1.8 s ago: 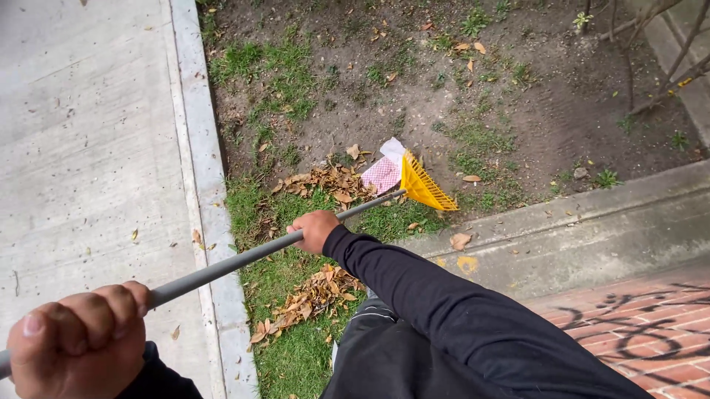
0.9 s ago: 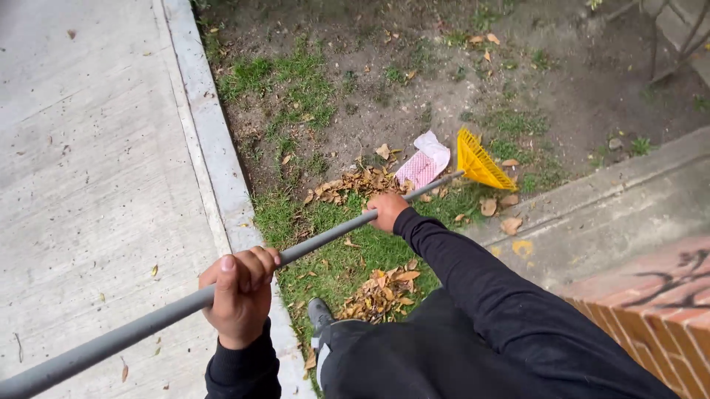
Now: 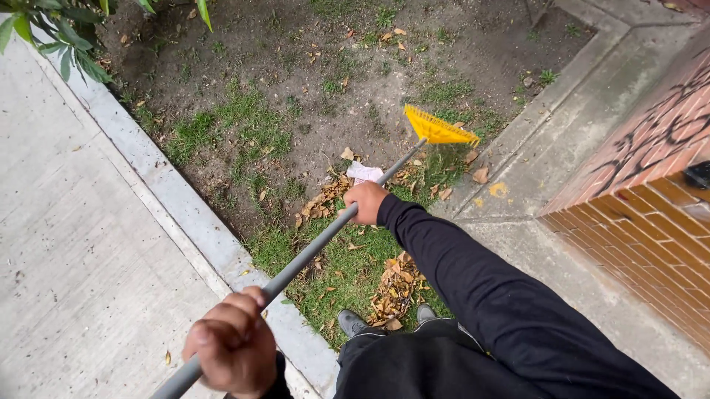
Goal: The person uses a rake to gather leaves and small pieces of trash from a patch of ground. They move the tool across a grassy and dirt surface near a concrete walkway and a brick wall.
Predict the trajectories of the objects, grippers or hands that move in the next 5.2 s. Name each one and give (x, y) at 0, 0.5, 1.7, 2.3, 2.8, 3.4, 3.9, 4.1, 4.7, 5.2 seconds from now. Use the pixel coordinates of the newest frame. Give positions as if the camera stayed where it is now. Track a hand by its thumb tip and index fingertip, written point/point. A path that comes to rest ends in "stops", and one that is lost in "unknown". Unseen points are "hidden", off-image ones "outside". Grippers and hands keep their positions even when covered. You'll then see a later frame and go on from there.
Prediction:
yellow rake with gray handle: (344, 217) (359, 197) (329, 187) (331, 188) (368, 187) (339, 226) (330, 281) (325, 312) (340, 318) outside
left hand: (198, 333)/(237, 347) (283, 205)/(293, 233) (247, 208)/(258, 226) (256, 187)/(265, 217) (315, 204)/(325, 221) (267, 245)/(285, 269) (247, 312)/(266, 343) outside (259, 393)/outside outside
right hand: (340, 214)/(358, 209) (346, 199)/(364, 203) (335, 191)/(342, 193) (331, 194)/(343, 196) (365, 191)/(376, 189) (354, 226)/(359, 220) (340, 275)/(351, 272) (336, 300)/(344, 295) (346, 302)/(353, 297) (319, 355)/(333, 352)

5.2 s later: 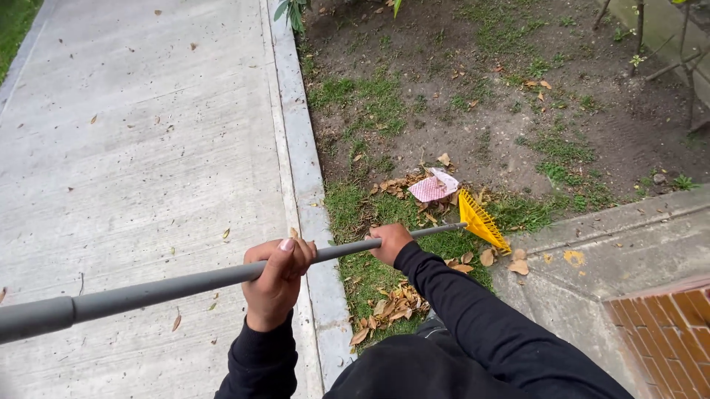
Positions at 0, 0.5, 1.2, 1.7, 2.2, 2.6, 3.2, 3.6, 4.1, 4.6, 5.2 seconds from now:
yellow rake with gray handle: (366, 245) (342, 258) (374, 235) (343, 290) (356, 292) (396, 276) (349, 327) (299, 382) (305, 315) (333, 303) (373, 394)
pink and white checkered paper: (435, 186) (435, 186) (435, 186) (430, 253) (441, 253) (441, 253) (421, 271) (404, 300) (420, 270) stops
pile of dry brown leaves: (404, 186) (404, 186) (404, 186) (398, 219) (406, 223) (406, 223) (432, 295) (418, 313) (411, 286) (411, 286) (450, 309)
left hand: (287, 242)/(285, 276) (206, 278)/(221, 312) (304, 266)/(312, 290) (254, 314)/(272, 345) (241, 365)/(264, 393) (364, 311)/(374, 334) (267, 394)/outside outside (207, 398)/outside (269, 346)/(290, 371) outside
right hand: (368, 241)/(379, 246) (350, 255)/(361, 254) (368, 231)/(386, 232) (339, 280)/(356, 282) (346, 276)/(362, 279) (383, 262)/(398, 263) (337, 309)/(355, 312) (303, 350)/(321, 353) (308, 294)/(325, 291) (331, 296)/(345, 294) (361, 362)/(374, 354)

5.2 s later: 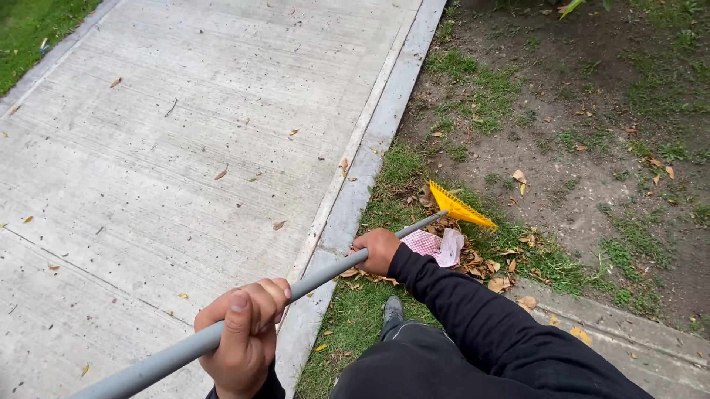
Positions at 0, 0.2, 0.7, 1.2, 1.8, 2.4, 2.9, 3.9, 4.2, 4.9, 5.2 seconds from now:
yellow rake with gray handle: (353, 259) (370, 255) (362, 300) (411, 378) (432, 371) (423, 386) outside (312, 378) outside (364, 344) (380, 342)
pink and white checkered paper: (435, 245) (435, 245) (422, 241) (432, 252) (428, 268) stops
pile of dry brown leaves: (449, 255) (446, 262) (443, 265) (458, 281) (437, 252) stops
left hand: (237, 290)/(257, 324) (290, 295)/(305, 320) (292, 357)/(311, 385) outside outside outside outside outside outside outside outside
right hand: (352, 256)/(365, 255) (367, 245)/(380, 248) (356, 291)/(360, 290) (382, 350)/(396, 348) (397, 340)/(405, 334) (392, 352)/(400, 346) outside/(391, 393) (305, 352)/(318, 343) (323, 391)/(334, 376) (334, 339)/(342, 327) (354, 342)/(357, 330)

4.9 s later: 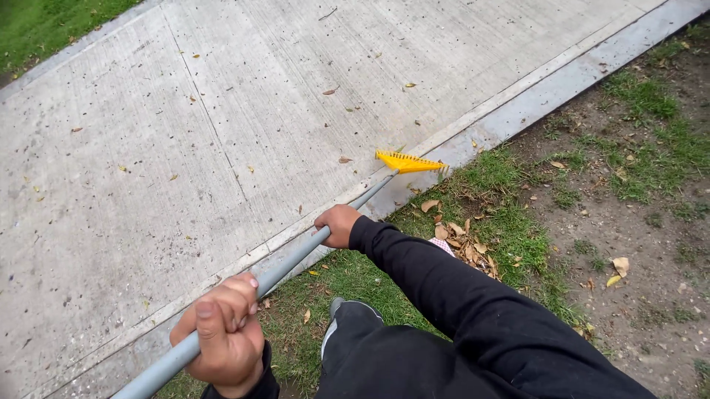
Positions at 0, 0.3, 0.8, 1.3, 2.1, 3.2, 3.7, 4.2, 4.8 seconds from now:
yellow rake with gray handle: (317, 238) (326, 241) (319, 219) (352, 184) (524, 225) (355, 218) (283, 213) (304, 238) (439, 279)
pink and white checkered paper: (443, 246) (443, 246) (443, 246) (443, 246) (443, 246) (443, 246) (397, 243) (461, 275) (461, 275)
pile of dry brown leaves: (466, 244) (466, 244) (466, 244) (466, 244) (466, 244) (466, 244) (429, 257) (478, 294) (478, 294)
left hand: (200, 303)/(228, 328) (182, 325)/(224, 346) (192, 268)/(209, 296) (222, 181)/(217, 199) (490, 186)/(471, 209) (267, 176)/(260, 196) (166, 175)/(165, 192) (182, 170)/(187, 185) (360, 201)/(356, 201)
right hand: (313, 236)/(326, 234) (323, 246)/(332, 241) (318, 215)/(333, 218) (354, 184)/(367, 192) (495, 227)/(504, 238) (377, 221)/(384, 233) (315, 218)/(319, 225) (337, 250)/(339, 260) (461, 298)/(460, 302)

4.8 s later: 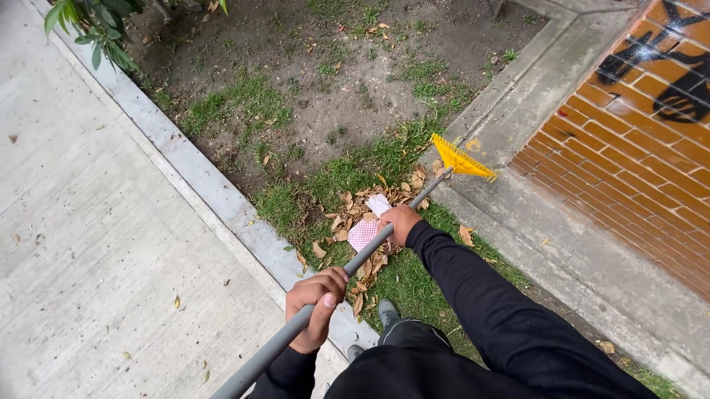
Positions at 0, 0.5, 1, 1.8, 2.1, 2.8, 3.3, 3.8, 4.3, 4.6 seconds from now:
yellow rake with gray handle: (380, 236) (333, 242) (230, 322) (330, 192) (284, 207) (257, 233) (200, 302) (257, 304) (288, 315) (343, 326)
pink and white checkered paper: (369, 225) (369, 225) (346, 256) (384, 245) stops
pile of dry brown leaves: (369, 225) (369, 225) (359, 244) (389, 236) (389, 236) (389, 236) (389, 236) (389, 236) (388, 257) (389, 252)
left hand: (332, 296)/(329, 309) (243, 279)/(243, 305) outside (270, 227)/(273, 240) (183, 239)/(200, 255) (136, 263)/(152, 285) outside (127, 370)/(144, 389) unknown
right hand: (385, 232)/(389, 231) (332, 241)/(347, 242) (257, 311)/(269, 311) (333, 192)/(345, 192) (291, 212)/(304, 214) (277, 232)/(290, 233) (230, 293)/(244, 292) (283, 284)/(294, 285) (288, 310)/(306, 319) (363, 304)/(371, 310)

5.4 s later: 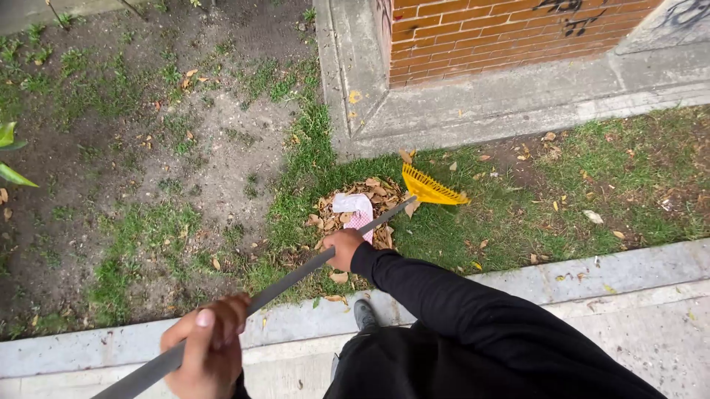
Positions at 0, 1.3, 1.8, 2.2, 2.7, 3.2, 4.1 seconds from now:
yellow rake with gray handle: (322, 258) (285, 272) (326, 265) (289, 284) (391, 256) (319, 228) (229, 266)
pile of dry brown leaves: (355, 215) (353, 225) (340, 215) stops
left hand: (208, 321)/(219, 350) (133, 369)/(120, 386) (182, 331)/(190, 349) (97, 362)/(103, 376) (314, 314)/(306, 315) (187, 256)/(192, 260) outside/(17, 273)
right hand: (328, 262)/(335, 257) (289, 274)/(296, 272) (331, 257)/(342, 260) (296, 277)/(304, 275) (392, 244)/(403, 246) (340, 218)/(348, 225) (270, 257)/(276, 257)

